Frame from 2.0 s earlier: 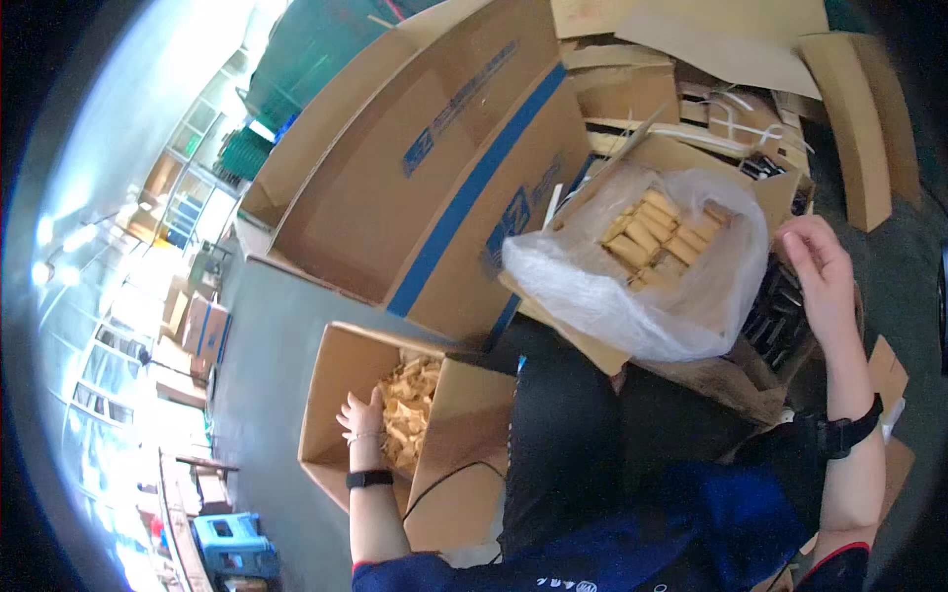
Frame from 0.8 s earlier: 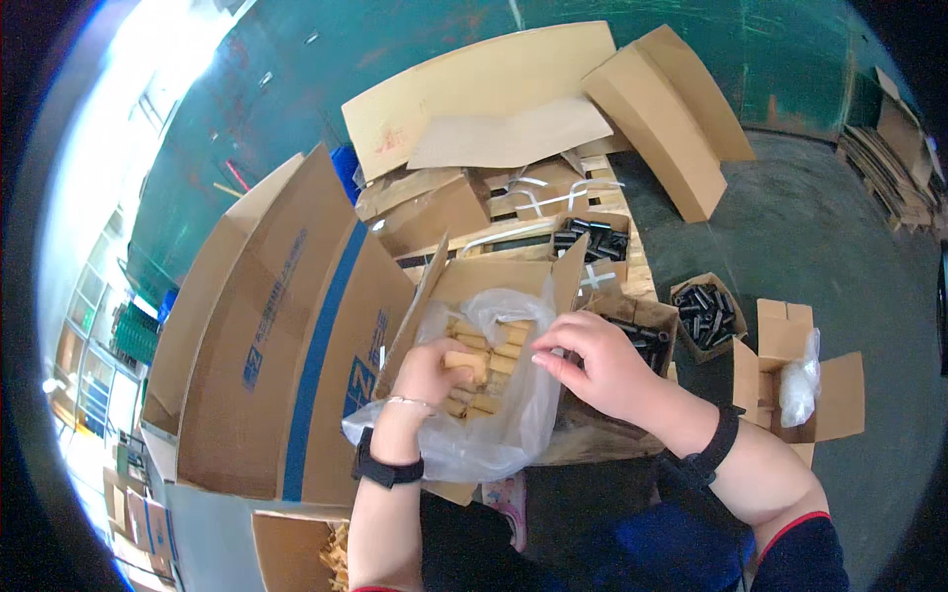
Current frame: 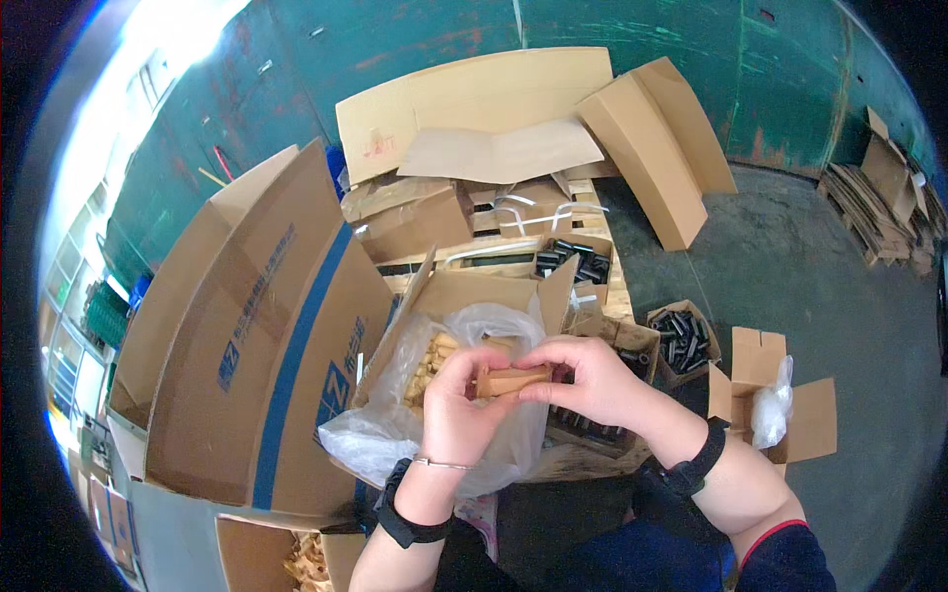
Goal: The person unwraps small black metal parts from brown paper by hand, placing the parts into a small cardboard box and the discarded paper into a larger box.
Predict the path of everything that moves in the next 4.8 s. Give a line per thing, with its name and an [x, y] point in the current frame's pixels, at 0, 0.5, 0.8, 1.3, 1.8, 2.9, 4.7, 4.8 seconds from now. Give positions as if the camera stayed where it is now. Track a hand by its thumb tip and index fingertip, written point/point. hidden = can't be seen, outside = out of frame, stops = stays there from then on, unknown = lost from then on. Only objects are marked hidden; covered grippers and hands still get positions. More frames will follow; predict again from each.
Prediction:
brown paper wrapper: [511, 380] [518, 362] [509, 370] [492, 375] [477, 407] [492, 377] [501, 387] [497, 376]
left hand: [520, 391]/[510, 369] [490, 366]/[492, 352] [500, 373]/[498, 363] [478, 365]/[481, 367] [458, 354]/[469, 355] [472, 346]/[482, 346] [480, 377]/[503, 394] [476, 375]/[497, 377]
right hand: [529, 397]/[521, 359] [533, 378]/[533, 346] [530, 387]/[527, 345] [503, 373]/[514, 367] [478, 374]/[486, 372] [498, 359]/[500, 376] [519, 355]/[522, 369] [531, 341]/[528, 365]

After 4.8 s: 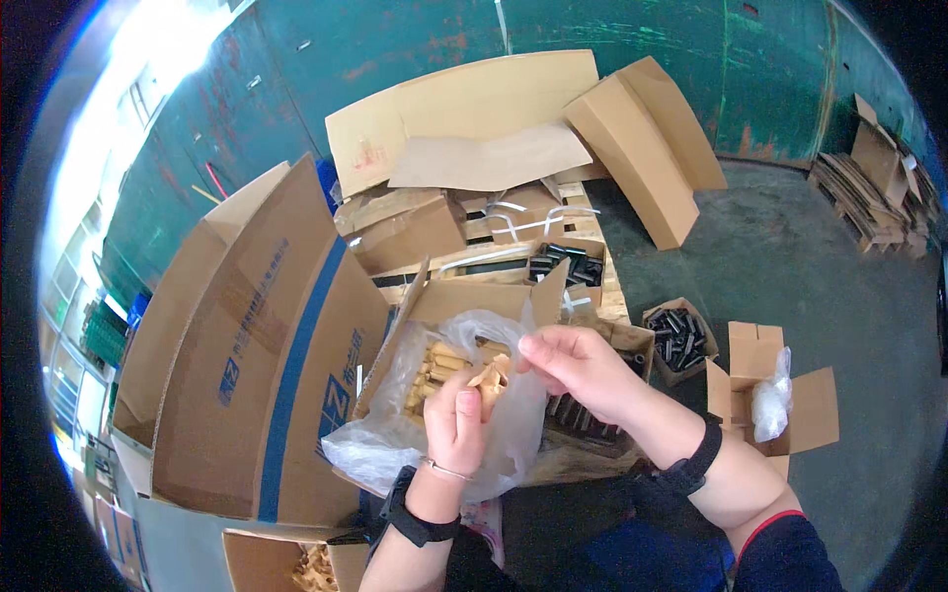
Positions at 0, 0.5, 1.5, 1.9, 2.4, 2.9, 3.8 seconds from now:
brown paper wrapper: [490, 382] [510, 371] [475, 340] [450, 329] [457, 337] [465, 345] [490, 313]
black metal cylinder: hidden hidden hidden hidden [460, 347] [479, 340] [512, 310]
left hand: [469, 381]/[491, 383] [503, 381]/[493, 365] [493, 361]/[494, 363] [418, 360]/[451, 365] [443, 350]/[472, 379] [441, 360]/[500, 350] [405, 357]/[407, 346]
right hand: [521, 346]/[521, 370] [528, 381]/[533, 381] [484, 320]/[476, 328] [469, 330]/[465, 349] [476, 371]/[487, 344] [476, 339]/[486, 336] [540, 296]/[533, 312]

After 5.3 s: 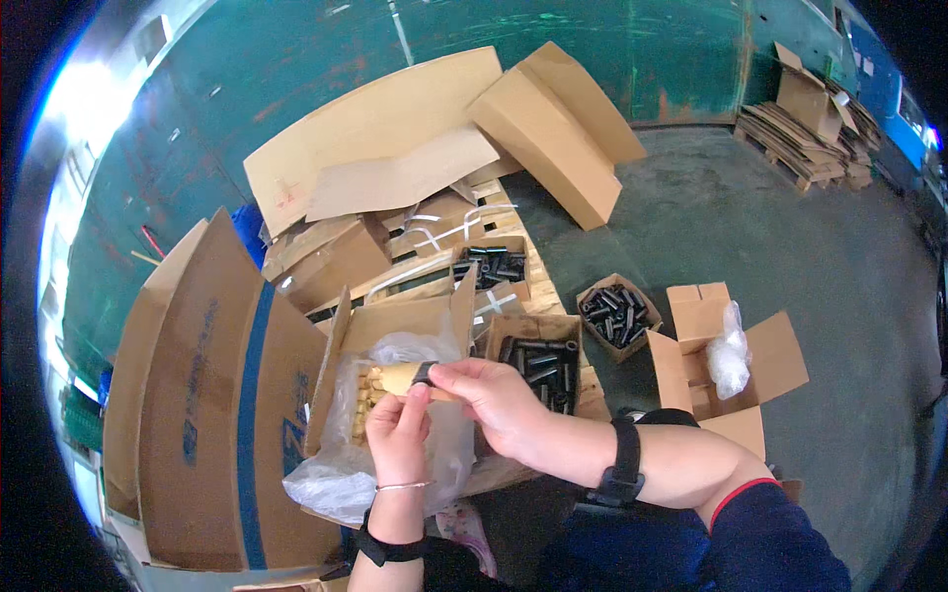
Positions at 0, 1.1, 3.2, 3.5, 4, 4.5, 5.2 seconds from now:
brown paper wrapper: [400, 379] [415, 388] [355, 394] [218, 530] hidden hidden hidden
left hand: [419, 387]/[429, 395] [399, 383]/[389, 388] [340, 388]/[363, 378] [210, 518]/[227, 522] [292, 547]/[287, 535] [392, 422]/[390, 402] [443, 414]/[418, 381]
right hand: [435, 371]/[431, 378] [444, 375]/[449, 377] [423, 336]/[407, 336] [448, 320]/[437, 324] [434, 389]/[434, 381] [460, 363]/[458, 354] [446, 380]/[442, 373]

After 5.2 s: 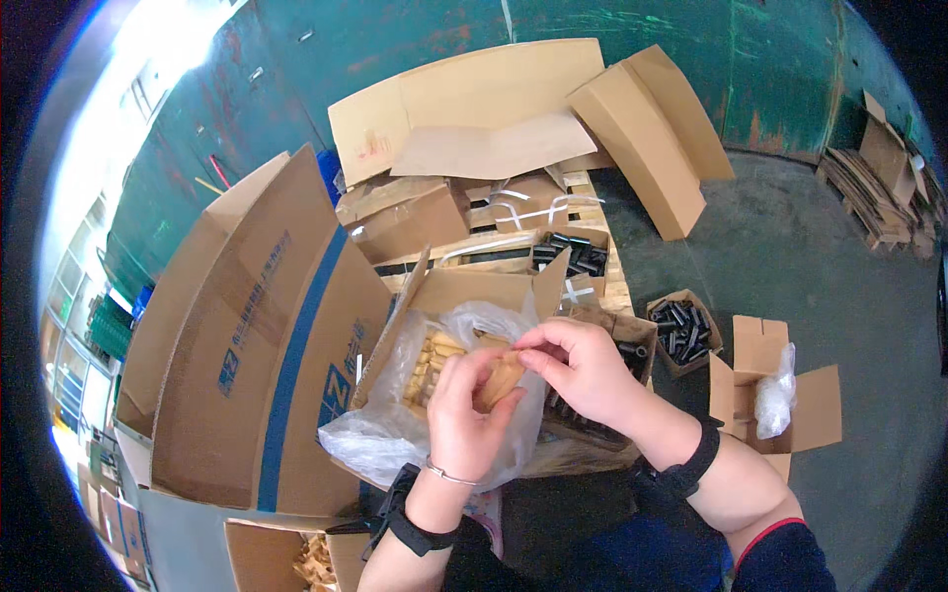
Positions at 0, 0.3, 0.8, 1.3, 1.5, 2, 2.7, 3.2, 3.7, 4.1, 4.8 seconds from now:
brown paper wrapper: [498, 380] [504, 373] [506, 409] [511, 404] [508, 406] [506, 392] [506, 362] [504, 360] [495, 369] [477, 379] [492, 394]
black metal cylinder: hidden hidden hidden hidden hidden hidden [506, 360] [503, 345] [490, 355] [479, 363] [505, 373]
left hand: [513, 393]/[498, 355] [520, 387]/[504, 358] [503, 378]/[499, 377] [489, 361]/[495, 371] [490, 362]/[495, 368] [495, 388]/[499, 374] [487, 378]/[479, 377] [489, 361]/[496, 351] [469, 355]/[500, 376] [464, 363]/[489, 395] [491, 379]/[499, 410]
right hand: [527, 359]/[524, 351] [524, 360]/[525, 355] [514, 390]/[519, 381] [509, 381]/[513, 376] [511, 377]/[517, 372] [515, 379]/[519, 373] [527, 338]/[519, 346] [534, 324]/[520, 336] [508, 353]/[516, 374] [508, 360]/[509, 379] [513, 392]/[510, 366]

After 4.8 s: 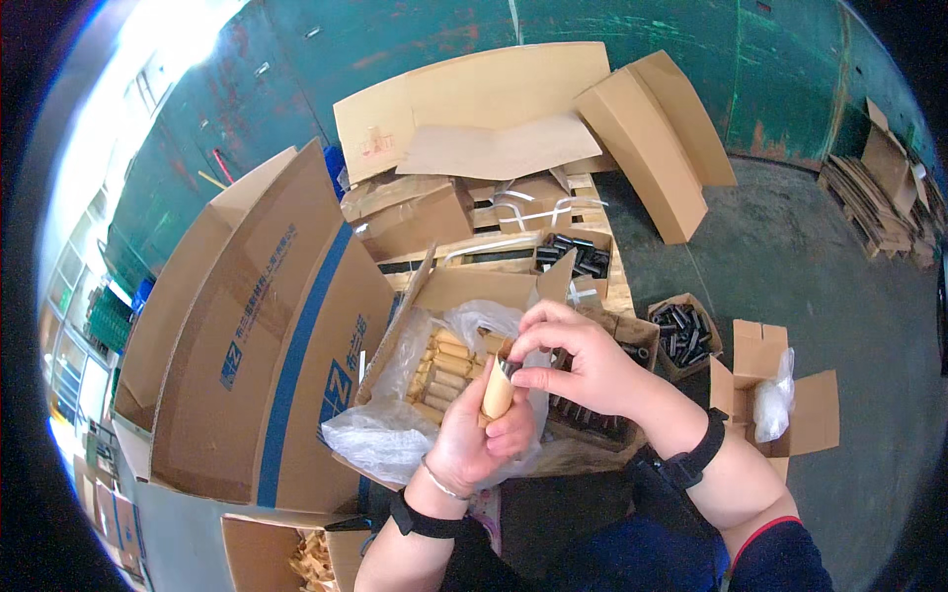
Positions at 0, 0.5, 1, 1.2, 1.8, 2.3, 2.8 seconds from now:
brown paper wrapper: [498, 391] [468, 353] [473, 338] [484, 341] [470, 331] [507, 366] [513, 379]
black metal cylinder: [511, 370] [509, 353] [537, 331] [530, 343] [528, 337] [534, 337] [540, 348]
left hand: [496, 376]/[504, 407] [449, 348]/[471, 348] [439, 352]/[470, 346] [465, 352]/[482, 351] [462, 340]/[445, 355] [418, 340]/[419, 336] [503, 367]/[498, 352]
right hand: [519, 389]/[517, 363] [520, 353]/[524, 343] [550, 321]/[546, 329] [536, 338]/[537, 343] [533, 337]/[534, 337] [539, 344]/[548, 342] [540, 344]/[536, 345]

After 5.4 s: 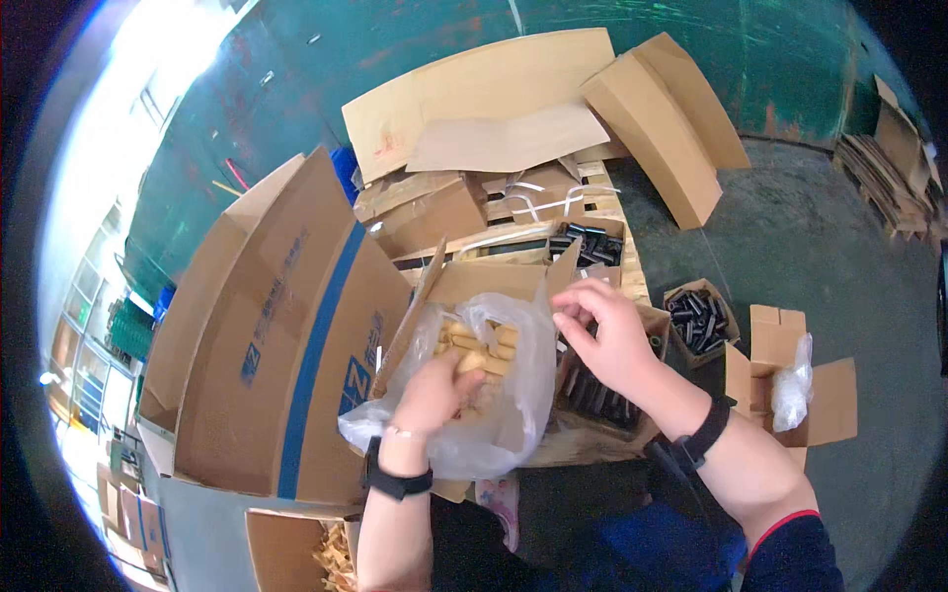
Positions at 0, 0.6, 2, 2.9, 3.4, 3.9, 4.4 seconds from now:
paper-wrapped metal part: [471, 363] [477, 381] [501, 380] [507, 389] [495, 422] [516, 383] [505, 366]
left hand: [480, 378]/[470, 373] [500, 395]/[479, 366] [489, 384]/[483, 377] [498, 371]/[501, 372] [432, 347]/[438, 344] [517, 383]/[546, 386] [507, 382]/[486, 370]
right hand: [562, 320]/[561, 305] [505, 369]/[500, 369] [509, 383]/[505, 349] [517, 380]/[516, 372] [502, 409]/[501, 397] [526, 346]/[527, 340] [507, 373]/[509, 378]

